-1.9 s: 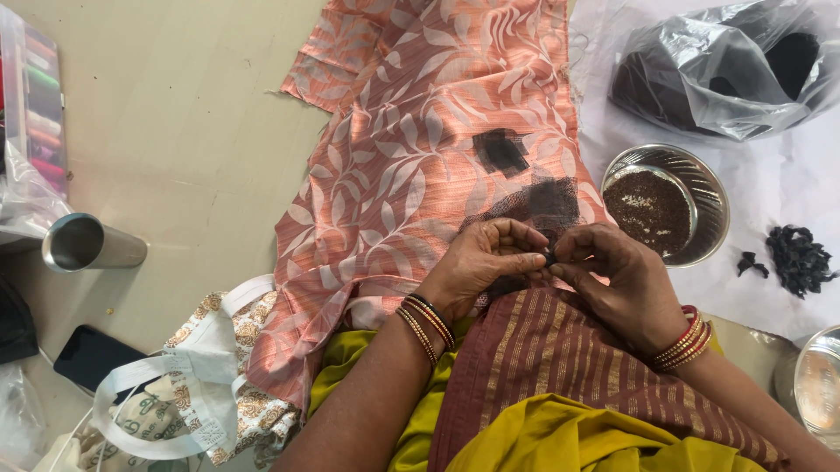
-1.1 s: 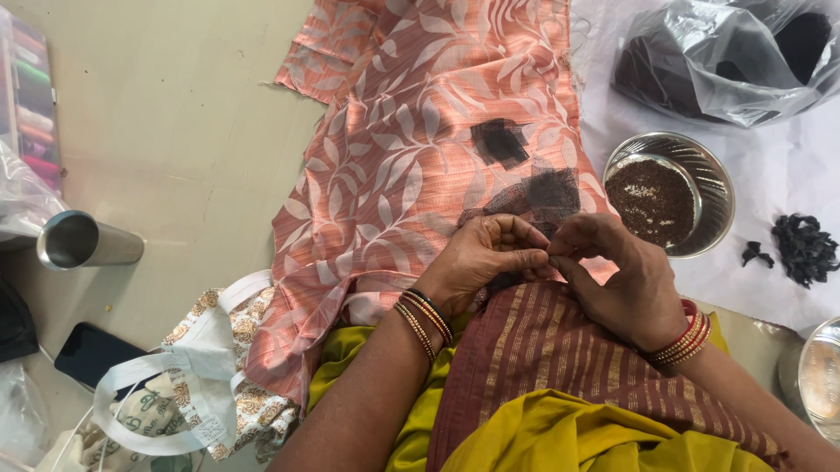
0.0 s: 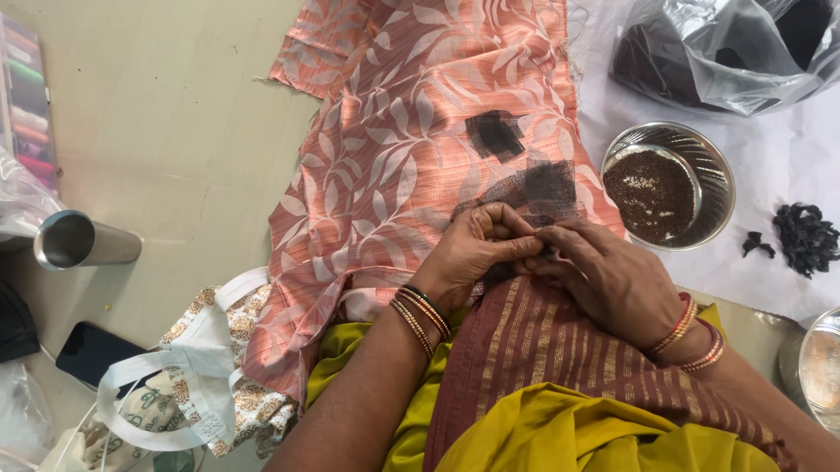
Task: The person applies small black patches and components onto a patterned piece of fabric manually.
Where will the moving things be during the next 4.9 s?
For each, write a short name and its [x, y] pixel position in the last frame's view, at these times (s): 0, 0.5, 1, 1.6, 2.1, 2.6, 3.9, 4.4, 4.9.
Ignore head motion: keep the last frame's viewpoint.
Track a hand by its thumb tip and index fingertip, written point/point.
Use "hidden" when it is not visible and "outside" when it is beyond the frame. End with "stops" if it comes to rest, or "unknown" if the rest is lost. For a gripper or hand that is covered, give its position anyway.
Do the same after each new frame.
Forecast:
black mesh patch: [546, 248] [545, 247] [547, 250] [545, 243] [563, 257] [559, 260] [553, 251] [556, 248] [547, 250]
left hand: [533, 240]/[528, 234] [539, 246]/[537, 243] [539, 253]/[540, 247] [534, 246]/[534, 244] [539, 260]/[551, 254] [550, 261]/[552, 252] [549, 255]/[546, 250] [550, 249]/[552, 248] [544, 252]/[545, 252]
right hand: [549, 277]/[549, 229] [554, 261]/[550, 258] [561, 252]/[558, 274] [559, 273]/[552, 239] [572, 254]/[595, 275] [574, 255]/[594, 271] [560, 261]/[576, 262] [580, 256]/[581, 239] [569, 273]/[552, 230]

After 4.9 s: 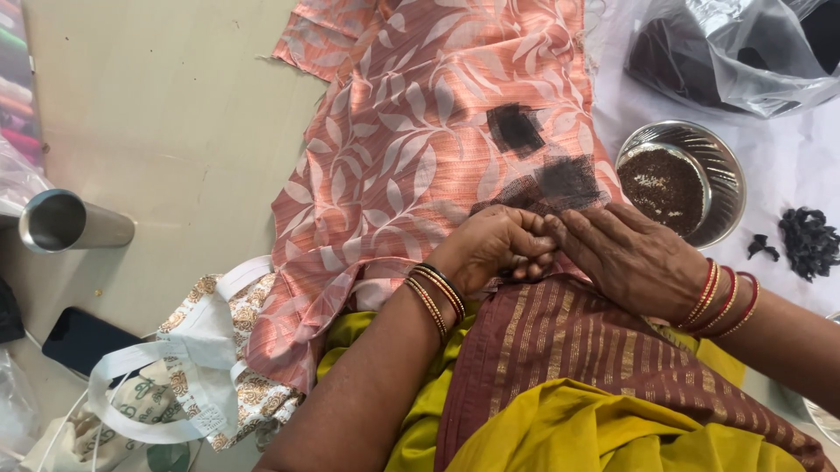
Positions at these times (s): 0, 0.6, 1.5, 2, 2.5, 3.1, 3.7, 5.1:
black mesh patch: [554, 241] [570, 235] [722, 207] [798, 228] hidden hidden hidden hidden
black mesh patch: [567, 180] [567, 180] [567, 180] [567, 180] [589, 165] [568, 196] [546, 198] [539, 251]
left hand: [551, 244]/[552, 243] [562, 252]/[561, 237] [521, 197]/[542, 156] [465, 170]/[451, 154] [488, 198]/[474, 198] [519, 202]/[503, 172] [518, 204]/[511, 209] [541, 239]/[541, 237]
right hand: [576, 265]/[560, 221] [580, 243]/[584, 265] [735, 219]/[730, 211] [797, 236]/[804, 234] [597, 168]/[591, 147] [584, 189]/[575, 170] [571, 195]/[556, 183] [626, 210]/[637, 189]

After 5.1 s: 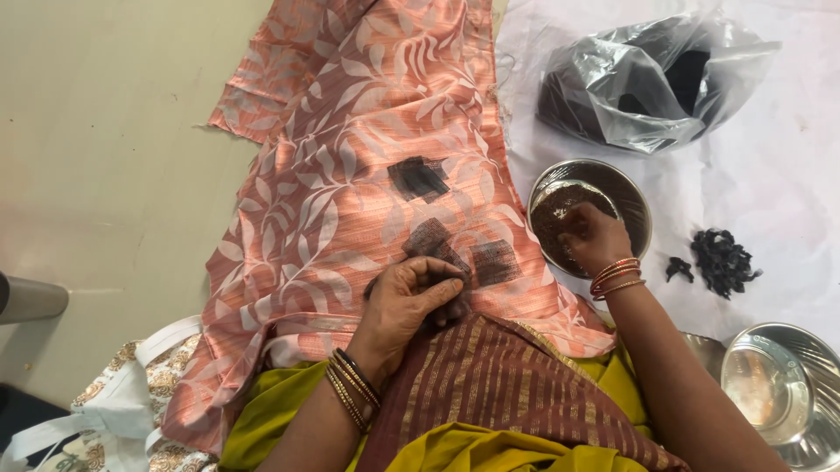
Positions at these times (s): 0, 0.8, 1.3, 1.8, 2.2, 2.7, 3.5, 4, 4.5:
left hand: [456, 282]/[458, 280] [453, 285]/[464, 267] [454, 287]/[468, 266] [458, 287]/[470, 268] [457, 288]/[470, 267] [455, 290]/[471, 269] [455, 294]/[470, 275] [444, 292]/[445, 258] [445, 290]/[434, 256]
right hand: [557, 242]/[565, 221] [550, 233]/[550, 219] [462, 285]/[453, 273] [465, 288]/[453, 272] [472, 284]/[454, 272] [573, 217]/[566, 204] [489, 303]/[468, 278] [486, 300]/[471, 291] [475, 300]/[467, 290]

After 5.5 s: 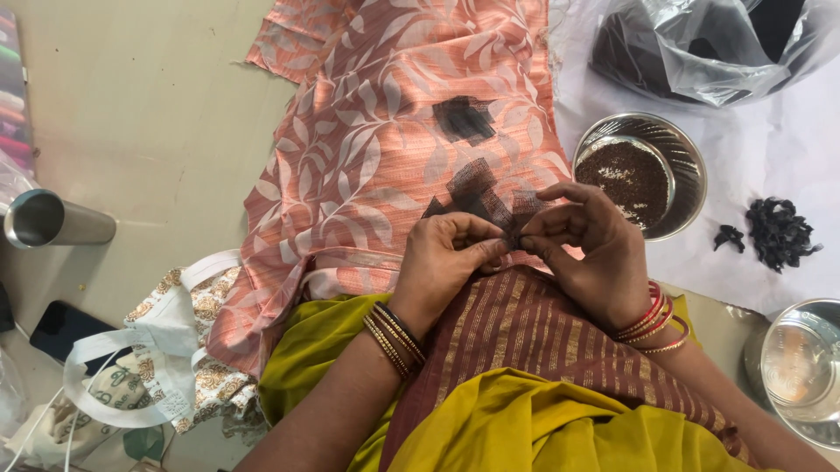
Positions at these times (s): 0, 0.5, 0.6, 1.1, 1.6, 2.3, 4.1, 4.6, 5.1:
black mesh patch: [513, 236] [509, 234] [510, 235] [512, 240] [515, 257] [514, 253] [530, 244] [524, 238] [535, 242]
left hand: [500, 245]/[502, 238] [503, 245]/[508, 232] [503, 245]/[505, 235] [511, 251]/[509, 243] [509, 263]/[509, 254] [504, 255]/[502, 248] [517, 241]/[518, 219] [519, 235]/[490, 207] [523, 238]/[497, 211]
right hand: [531, 242]/[545, 193] [523, 243]/[537, 196] [523, 243]/[537, 197] [524, 245]/[530, 202] [525, 270]/[499, 252] [521, 268]/[507, 240] [552, 223]/[564, 245] [545, 251]/[547, 214] [559, 292]/[533, 225]

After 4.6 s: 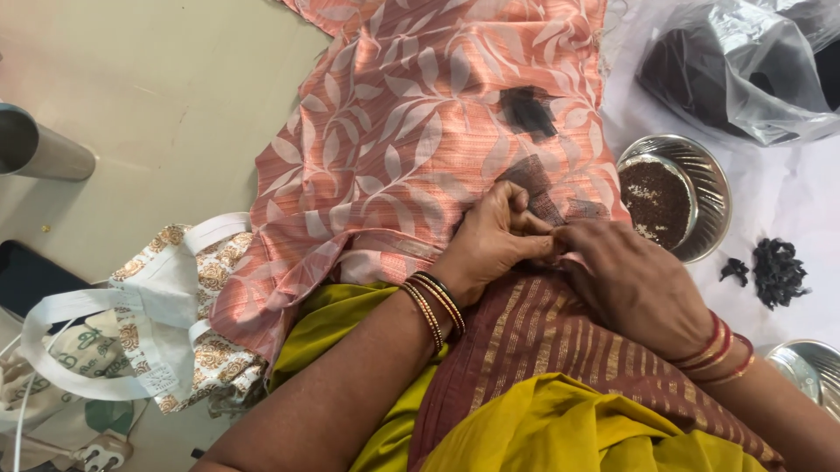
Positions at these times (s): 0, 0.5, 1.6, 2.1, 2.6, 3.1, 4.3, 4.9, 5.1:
black mesh patch: [556, 244] [567, 249] [567, 246] [580, 252] [569, 243] [572, 252] [571, 259] [580, 249] [568, 251]
left hand: [554, 239]/[525, 208] [557, 243]/[532, 212] [555, 241]/[534, 215] [580, 263]/[582, 223] [559, 232]/[531, 204] [567, 246]/[554, 207] [562, 253]/[543, 218] [572, 253]/[570, 222] [560, 247]/[553, 212]
right hand: [578, 260]/[582, 223] [582, 302]/[566, 232] [589, 278]/[579, 227] [577, 260]/[574, 255] [581, 266]/[582, 223] [580, 276]/[593, 261] [600, 279]/[574, 242] [591, 253]/[581, 256] [577, 265]/[581, 260]

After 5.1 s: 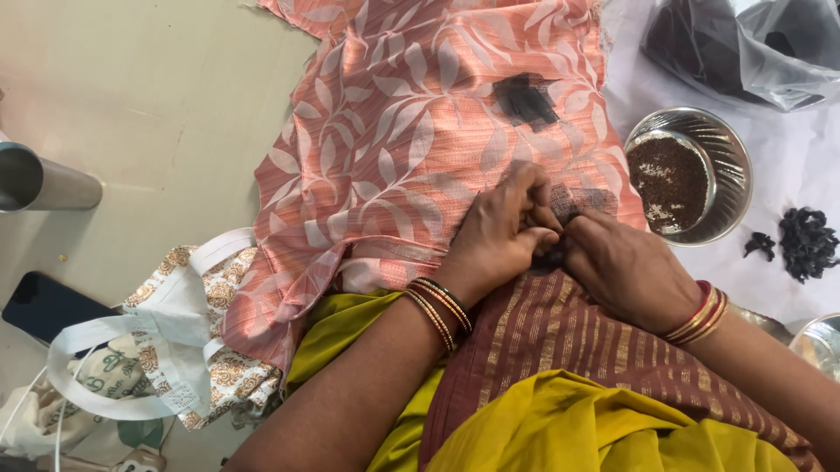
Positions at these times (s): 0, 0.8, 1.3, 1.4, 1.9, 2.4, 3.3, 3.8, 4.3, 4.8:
black mesh patch: [562, 236] [572, 233] [577, 231] [657, 224] [758, 243] hidden hidden hidden hidden hidden
black mesh patch: [535, 204] [535, 204] [535, 204] [535, 204] [535, 204] [535, 204] [534, 227] [548, 220] [533, 216] [523, 223]
left hand: [553, 233]/[542, 198] [579, 262]/[593, 248] [566, 242]/[593, 210] [551, 229]/[567, 194] [442, 161]/[443, 146] [442, 150]/[453, 143] [520, 205]/[519, 193] [537, 221]/[537, 216] [516, 209]/[524, 216] [514, 215]/[532, 216]
right hand: [572, 249]/[577, 244] [599, 226]/[578, 243] [618, 230]/[612, 254] [673, 225]/[668, 243] [756, 252]/[762, 264] [601, 205]/[598, 178] [553, 230]/[560, 214] [572, 220]/[566, 208] [634, 218]/[660, 193] [632, 202]/[635, 187]

